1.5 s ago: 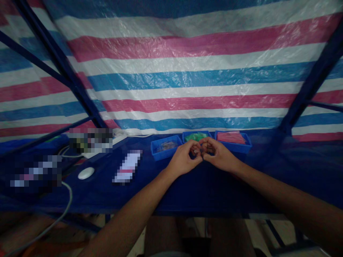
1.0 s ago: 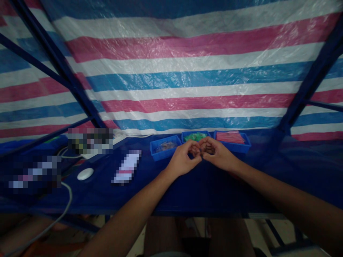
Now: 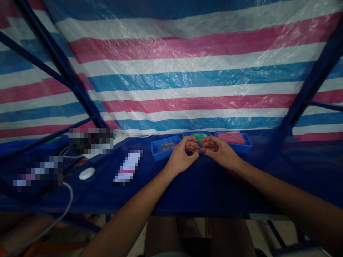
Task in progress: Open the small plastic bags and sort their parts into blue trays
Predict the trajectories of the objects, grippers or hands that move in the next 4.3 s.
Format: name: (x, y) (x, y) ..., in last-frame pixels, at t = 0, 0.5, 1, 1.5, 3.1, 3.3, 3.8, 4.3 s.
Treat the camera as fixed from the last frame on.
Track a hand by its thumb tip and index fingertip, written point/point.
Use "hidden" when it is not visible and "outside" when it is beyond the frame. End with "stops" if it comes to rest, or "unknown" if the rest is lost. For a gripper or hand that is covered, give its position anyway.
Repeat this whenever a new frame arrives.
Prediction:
pink zip bag with parts: hidden hidden hidden hidden (219, 164) (209, 158) (199, 154) (209, 141)
left hand: (199, 153)/(198, 143) (195, 147)/(198, 147) (202, 152)/(199, 150) (201, 155)/(197, 153) (210, 161)/(216, 155) (209, 165)/(214, 153) (205, 160)/(206, 146) (203, 141)/(200, 128)
right hand: (201, 151)/(201, 144) (202, 146)/(200, 145) (203, 146)/(200, 147) (202, 148)/(199, 151) (234, 170)/(217, 163) (219, 162)/(208, 162) (206, 160)/(199, 159) (211, 146)/(208, 143)

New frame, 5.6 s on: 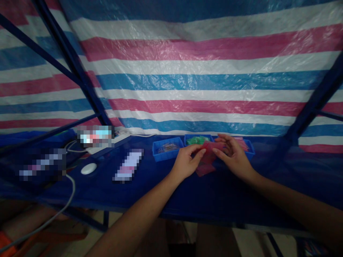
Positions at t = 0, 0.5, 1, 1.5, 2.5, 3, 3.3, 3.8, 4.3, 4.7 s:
pink zip bag with parts: (211, 152) (209, 153) (210, 151) (213, 152) (222, 136) (231, 138) stops
pink zip bag with parts: (205, 169) (205, 169) (205, 169) (205, 169) (205, 169) (205, 169) (205, 169) (206, 167) (203, 163) (212, 155)
left hand: (206, 151)/(208, 150) (217, 164)/(214, 152) (206, 149)/(208, 148) (206, 151)/(203, 142) (201, 147)/(197, 134) (203, 154)/(207, 145) (204, 154)/(208, 147) (214, 177)/(212, 164) (213, 168)/(213, 156) (217, 171)/(213, 151)
right hand: (214, 150)/(218, 137) (215, 150)/(214, 150) (216, 149)/(216, 143) (217, 148)/(219, 147) (231, 132)/(234, 131) (240, 135)/(241, 135) (235, 135)/(237, 141) (221, 155)/(217, 152) (211, 173)/(206, 170) (217, 151)/(214, 150)

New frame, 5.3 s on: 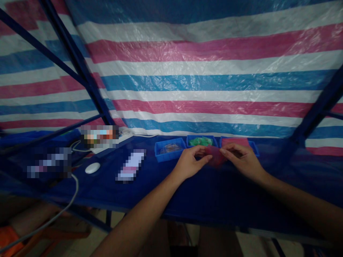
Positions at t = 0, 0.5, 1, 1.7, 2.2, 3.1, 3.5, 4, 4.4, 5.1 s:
pink zip bag with parts: (214, 156) (212, 157) (212, 156) (218, 158) (236, 132) (239, 142) (235, 141) (236, 148) (236, 154) hidden
stack of pink bags: (236, 143) (236, 143) (236, 143) (236, 143) (236, 143) (236, 143) (236, 143) (235, 149) (234, 156) (217, 161)
blue plastic tray: (241, 148) (241, 148) (241, 148) (241, 148) (241, 148) (241, 148) (237, 150) (237, 154) (238, 158) (225, 157)
left hand: (213, 158)/(212, 153) (210, 156)/(208, 153) (209, 156)/(211, 156) (216, 163)/(213, 148) (215, 161)/(213, 145) (214, 169)/(216, 169) (214, 170)/(216, 169) (213, 164)/(215, 161) (216, 165)/(218, 150) (212, 169)/(219, 155)
right hand: (221, 152)/(220, 152) (216, 157)/(216, 155) (223, 151)/(217, 150) (222, 150)/(222, 142) (244, 130)/(244, 126) (242, 136)/(239, 137) (242, 149)/(236, 137) unknown

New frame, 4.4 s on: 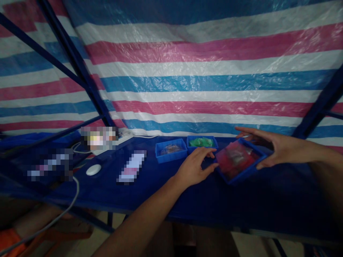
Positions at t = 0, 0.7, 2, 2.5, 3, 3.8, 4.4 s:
stack of pink bags: (235, 159) (219, 165) (215, 156) (212, 172) (209, 172) (190, 170) (182, 170)
blue plastic tray: (240, 161) (232, 163) hidden (244, 141) (241, 141) (248, 142) (248, 142)
blue plastic tray: (202, 144) (202, 144) (202, 144) (202, 144) (202, 144) (216, 150) (223, 154)
bunch of green bags: (202, 143) (202, 143) (202, 143) (202, 143) (202, 143) (214, 147) (219, 152)
left hand: (217, 166)/(218, 151) (213, 170)/(220, 156) (208, 164)/(207, 155) (196, 190)/(212, 169) (204, 186)/(205, 165) (196, 174)/(195, 164) (192, 172)/(198, 161)
right hand: (257, 166)/(238, 130) (225, 154)/(228, 129) unknown

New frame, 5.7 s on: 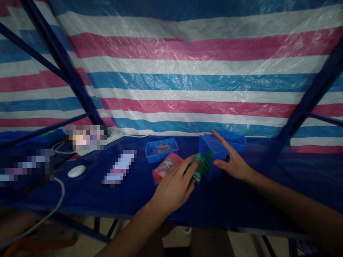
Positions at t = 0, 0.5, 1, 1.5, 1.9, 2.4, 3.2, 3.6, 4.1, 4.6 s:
blue plastic tray: (213, 153) (202, 156) (201, 155) (216, 139) (198, 147) (197, 145) stops
bunch of green bags: (202, 165) (198, 180) (207, 181) (212, 177) (211, 175) (207, 177) stops
left hand: (192, 181)/(200, 161) (195, 183)/(205, 167) (205, 185)/(213, 176) (225, 202)/(223, 177) (221, 189)/(221, 179) (188, 147)/(190, 141) (182, 149)/(186, 148) (182, 148)/(187, 148) (172, 143)/(161, 143) (179, 144)/(169, 139)
right hand: (213, 162)/(213, 131) (206, 172)/(204, 141) (210, 169)/(209, 140) (218, 143)/(234, 119) (209, 151)/(211, 133) (212, 146)/(213, 134) (214, 152)/(207, 146) stops

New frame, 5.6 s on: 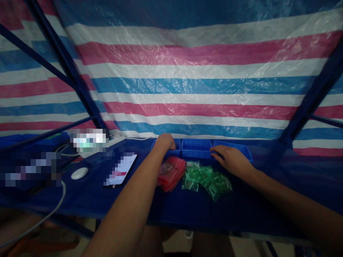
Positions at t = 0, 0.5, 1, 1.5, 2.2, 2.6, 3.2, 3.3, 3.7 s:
bunch of clear parts bags: hidden hidden (167, 143) (164, 144) (209, 164) (207, 164) (203, 164) stops
left hand: (173, 152)/(171, 144) (170, 150)/(169, 145) (166, 148)/(168, 142) (163, 144)/(167, 139) (207, 170)/(210, 163) (209, 168)/(211, 155) (178, 143)/(176, 141) (177, 146)/(175, 143) (173, 151)/(174, 147)

